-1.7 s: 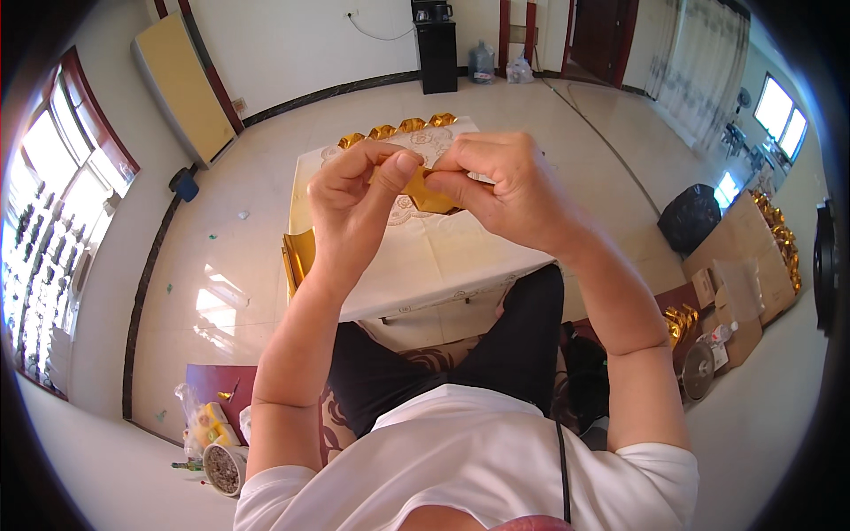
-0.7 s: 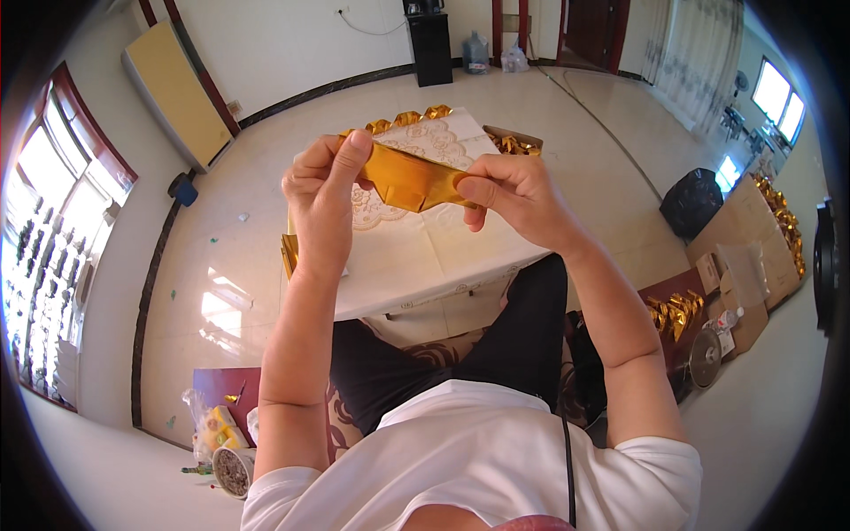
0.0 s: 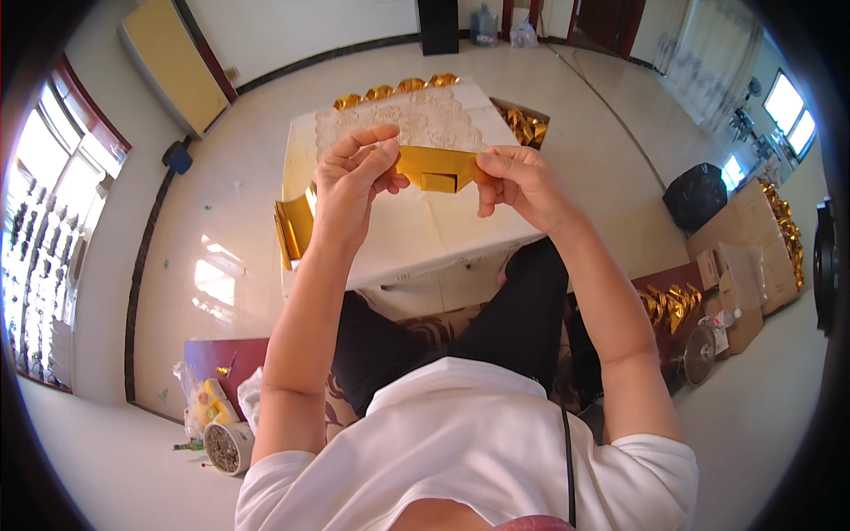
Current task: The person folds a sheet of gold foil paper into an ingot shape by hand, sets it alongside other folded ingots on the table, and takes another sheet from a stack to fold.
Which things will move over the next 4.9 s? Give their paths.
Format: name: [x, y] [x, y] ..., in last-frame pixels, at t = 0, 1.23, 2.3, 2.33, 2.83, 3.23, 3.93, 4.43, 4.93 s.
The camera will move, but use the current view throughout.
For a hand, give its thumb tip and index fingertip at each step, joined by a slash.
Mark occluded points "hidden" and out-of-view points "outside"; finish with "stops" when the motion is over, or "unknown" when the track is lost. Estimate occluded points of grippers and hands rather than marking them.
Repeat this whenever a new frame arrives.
folded gold foil paper: [437, 167] [428, 225] [435, 227] stops
left hand: [389, 142]/[395, 137] [429, 237]/[424, 240] [424, 241]/[417, 243] [423, 242]/[416, 244] [419, 246]/[414, 237] [419, 248]/[414, 238] [417, 257]/[414, 236] stops
right hand: [481, 152]/[479, 181] [440, 246]/[430, 254] [453, 241]/[440, 226] [451, 243]/[439, 229] [434, 260]/[427, 254] [429, 255]/[431, 251] [427, 254]/[431, 250] [428, 252]/[429, 245] [437, 269]/[429, 255]

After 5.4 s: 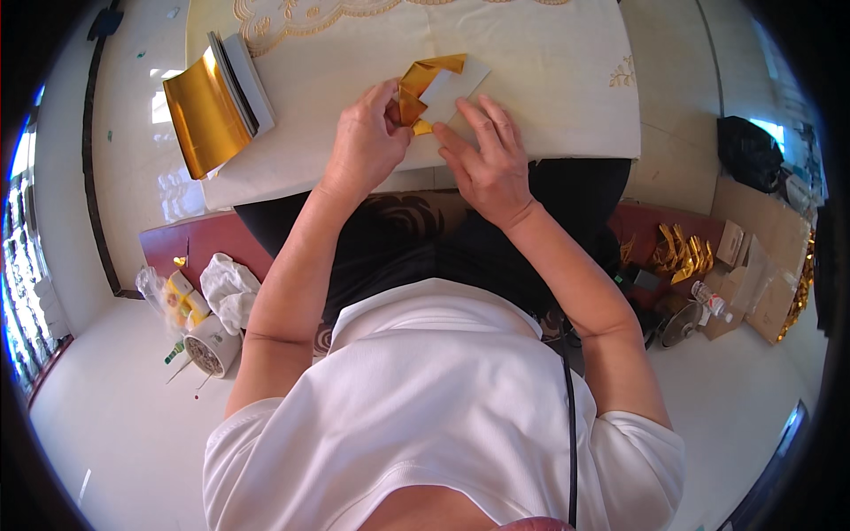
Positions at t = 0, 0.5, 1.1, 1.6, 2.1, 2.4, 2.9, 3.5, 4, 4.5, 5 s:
folded gold foil paper: [436, 89] [436, 90] [438, 89] [446, 91] [453, 110] [481, 125] [478, 89] [478, 86] [477, 81] stops
left hand: [406, 129]/[403, 89] [404, 133]/[404, 93] [411, 127]/[405, 85] [450, 63]/[431, 62] [452, 96]/[461, 93] [471, 111]/[483, 116] [450, 128]/[493, 115] [451, 133]/[478, 118] [478, 130]/[477, 124] [479, 122]/[472, 120] [480, 120]/[474, 113]
right hand: [443, 152]/[435, 128] [449, 152]/[441, 130] [440, 153]/[429, 130] [438, 151]/[431, 129] [518, 130]/[499, 102] [513, 140]/[503, 114] [488, 116]/[495, 102] [491, 113]/[500, 119] [492, 115]/[503, 118] [494, 119]/[501, 118] [497, 129]/[500, 116]

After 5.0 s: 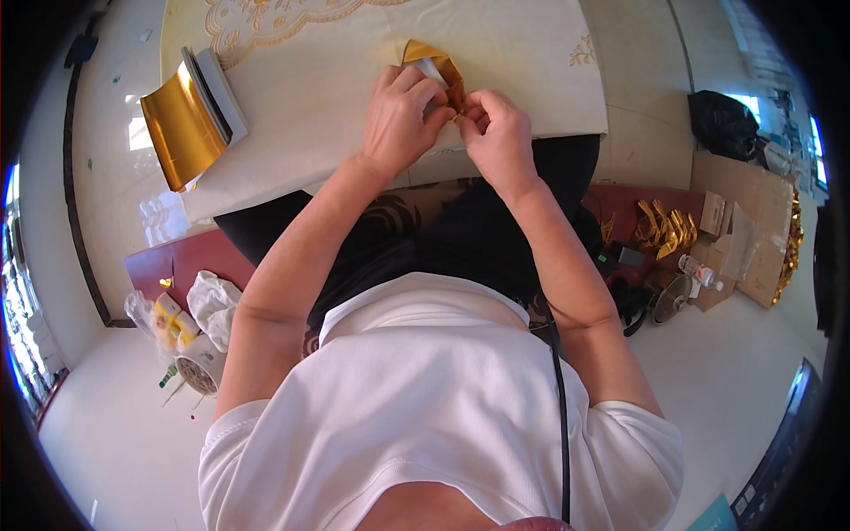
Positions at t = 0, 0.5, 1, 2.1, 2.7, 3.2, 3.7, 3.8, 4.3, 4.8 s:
folded gold foil paper: [441, 72] [437, 74] [434, 77] [429, 86] [434, 83] [435, 82] [415, 103] [414, 106] [414, 108] [414, 101]
left hand: [445, 112]/[439, 105] [435, 121]/[446, 112] [430, 139]/[449, 115] [395, 86]/[414, 73] [402, 55]/[421, 40] [413, 58]/[426, 56] [382, 88]/[388, 83] [377, 93]/[386, 87] [370, 96]/[384, 88] [373, 80]/[387, 73]
right hand: [463, 119]/[464, 106] [463, 120]/[465, 106] [463, 121]/[466, 105] [462, 120]/[460, 106] [464, 120]/[462, 105] [460, 123]/[461, 107] [448, 118]/[448, 112] stops

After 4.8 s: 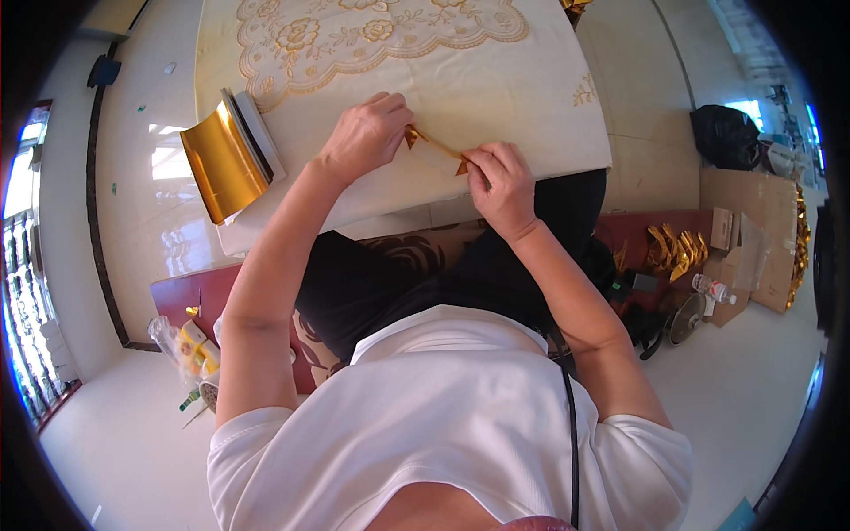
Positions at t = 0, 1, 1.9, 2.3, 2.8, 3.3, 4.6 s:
folded gold foil paper: [436, 147] [431, 154] [436, 198] [434, 186] [431, 163] [421, 85] [420, 87]
left hand: [398, 128]/[410, 122] [393, 135]/[402, 130] [405, 205]/[410, 190] [405, 201]/[404, 194] [401, 165]/[403, 168] [400, 88]/[393, 86] [407, 65]/[386, 35]
right hand: [476, 163]/[468, 153] [478, 175]/[463, 157] [471, 197]/[464, 187] [462, 192]/[466, 183] [460, 164]/[461, 165] [443, 85]/[448, 83] [418, 53]/[424, 58]

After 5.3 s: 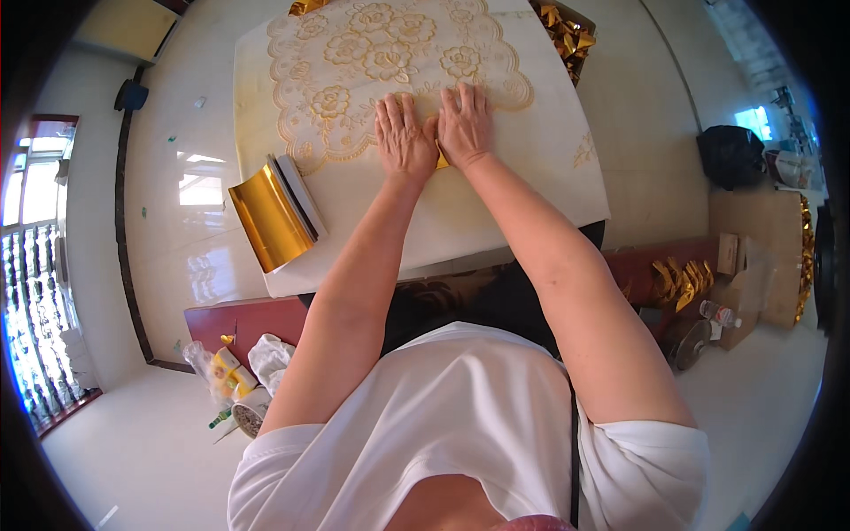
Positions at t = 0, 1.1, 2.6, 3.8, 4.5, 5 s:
folded gold foil paper: [441, 157] [436, 164] [432, 173] [436, 168] [425, 167] [416, 168]
left hand: [430, 119]/[403, 95] [420, 119]/[406, 98] [423, 128]/[411, 106] [412, 133]/[408, 110] [418, 126]/[404, 102] [411, 130]/[402, 106]
right hand: [440, 110]/[445, 89] [431, 106]/[441, 96] [434, 130]/[442, 102] [438, 129]/[444, 103] [426, 121]/[440, 100] [421, 127]/[428, 107]

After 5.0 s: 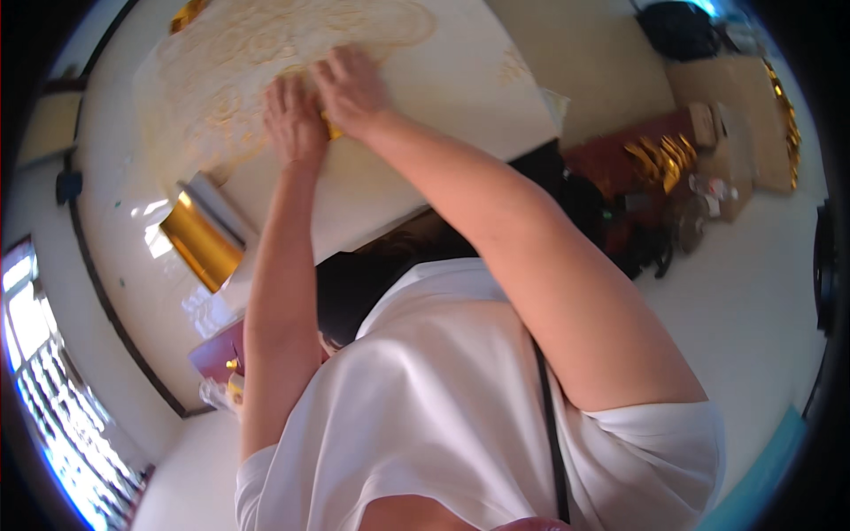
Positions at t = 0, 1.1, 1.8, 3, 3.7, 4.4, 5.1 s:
folded gold foil paper: [331, 129] [354, 121] [343, 119] [376, 201] [364, 207] [347, 217] [345, 198]
left hand: [311, 94]/[294, 76] [328, 91]/[304, 74] [311, 157]/[298, 139] [368, 232]/[361, 217] [349, 215]/[343, 204] [308, 192]/[333, 195] [300, 162]/[318, 163]
right hand: [319, 87]/[319, 65] [328, 76]/[323, 55] [398, 107]/[381, 85] [409, 201]/[395, 194] [393, 205]/[387, 199] [377, 230]/[389, 224] [382, 214]/[398, 228]

